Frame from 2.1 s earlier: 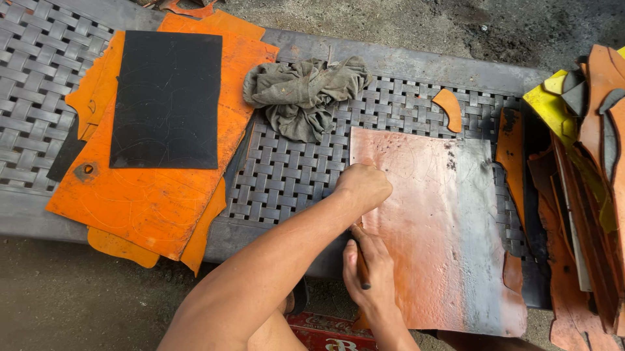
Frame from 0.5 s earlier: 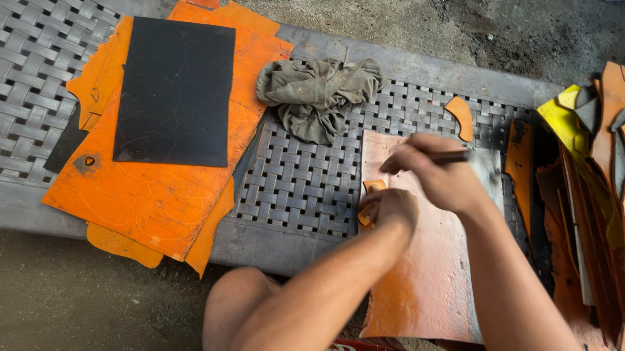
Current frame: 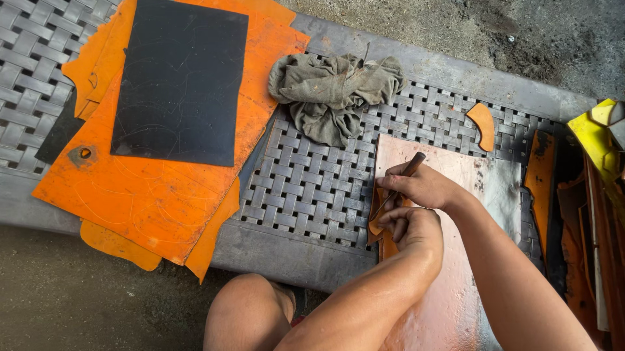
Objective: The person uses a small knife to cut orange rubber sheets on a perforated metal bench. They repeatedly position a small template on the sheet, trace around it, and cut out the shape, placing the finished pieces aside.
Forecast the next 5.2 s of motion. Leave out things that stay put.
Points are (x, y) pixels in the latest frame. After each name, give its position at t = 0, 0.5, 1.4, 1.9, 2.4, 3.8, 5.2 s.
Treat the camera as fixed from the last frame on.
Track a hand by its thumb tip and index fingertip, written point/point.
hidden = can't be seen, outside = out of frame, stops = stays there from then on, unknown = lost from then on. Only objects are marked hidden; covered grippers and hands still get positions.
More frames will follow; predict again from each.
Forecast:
small knife with brown handle: (403, 177) (406, 178) (418, 155) (457, 152) (537, 292) (485, 289) (432, 263)
small curved orange template: (378, 214) (377, 215) (381, 210) (378, 210) (415, 268) (412, 235) (415, 230)
large glossy orange rubber sheet: (444, 250) (444, 250) (444, 250) (444, 250) (444, 250) (448, 251) (462, 256)
left hand: (388, 224)/(385, 220) (389, 225)/(385, 223) (389, 229)/(386, 205) (381, 229)/(386, 202) (410, 312)/(404, 289) (389, 260)/(410, 241) (398, 240)/(411, 217)
right hand: (380, 181)/(388, 196) (380, 184)/(386, 197) (401, 152)/(398, 169) (439, 153)/(441, 160) (531, 264)/(526, 260) (475, 277)/(478, 265) (410, 258)/(420, 238)

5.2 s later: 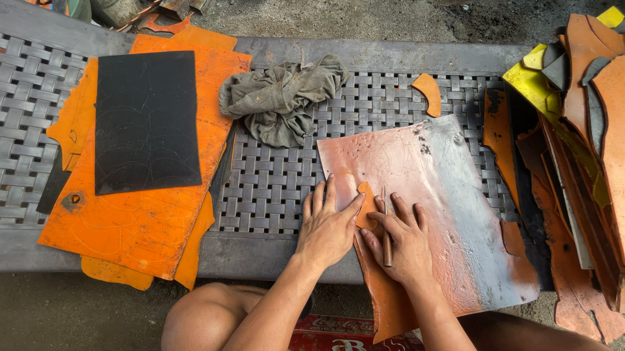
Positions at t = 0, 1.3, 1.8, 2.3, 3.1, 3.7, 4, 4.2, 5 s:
small knife with brown handle: (386, 234) (387, 235) (387, 235) (384, 235) (413, 189) (410, 194) (406, 233) (392, 266) (388, 268)
small curved orange template: (366, 207) (366, 208) (366, 207) (368, 203) (367, 198) (368, 198) (372, 207) (373, 209) (373, 222)
left hand: (354, 219)/(362, 196) (351, 223)/(363, 200) (351, 222)/(364, 200) (357, 218)/(365, 195) (357, 221)/(365, 198) (355, 218)/(358, 207) (359, 214)/(361, 205) (361, 222)/(357, 219) (362, 208)/(360, 211)
right hand: (364, 233)/(371, 214) (364, 232)/(372, 215) (364, 233)/(372, 216) (364, 237)/(372, 215) (398, 173)/(385, 185) (391, 179)/(381, 190) (393, 215)/(396, 230) (376, 244)/(371, 253) (369, 241)/(365, 243)

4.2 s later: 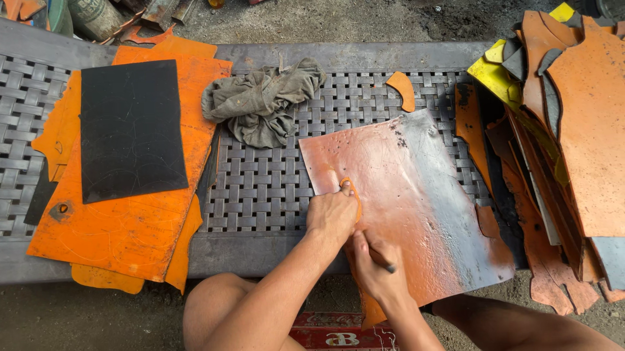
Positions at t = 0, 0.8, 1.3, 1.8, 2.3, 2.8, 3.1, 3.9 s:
small knife with brown handle: (376, 255) (371, 258) (469, 241) (336, 177) (335, 174) (321, 183) (331, 155) (371, 143)
small curved orange template: (355, 204) (356, 217) (350, 216) (344, 215) (343, 215) (345, 213) (342, 209) (344, 207)
left hand: (345, 217)/(341, 214) (345, 203)/(344, 206) (352, 203)/(353, 207) (359, 211)/(356, 212) (359, 214)/(356, 215) (359, 213)/(356, 215) (359, 211)/(352, 194) (362, 209)/(352, 192)
right hand: (359, 236)/(356, 245) (352, 233)/(349, 236) (438, 202)/(428, 207) (316, 189)/(330, 199) (314, 189)/(323, 198) (309, 185)/(324, 183) (313, 164)/(329, 167) (353, 148)/(361, 159)

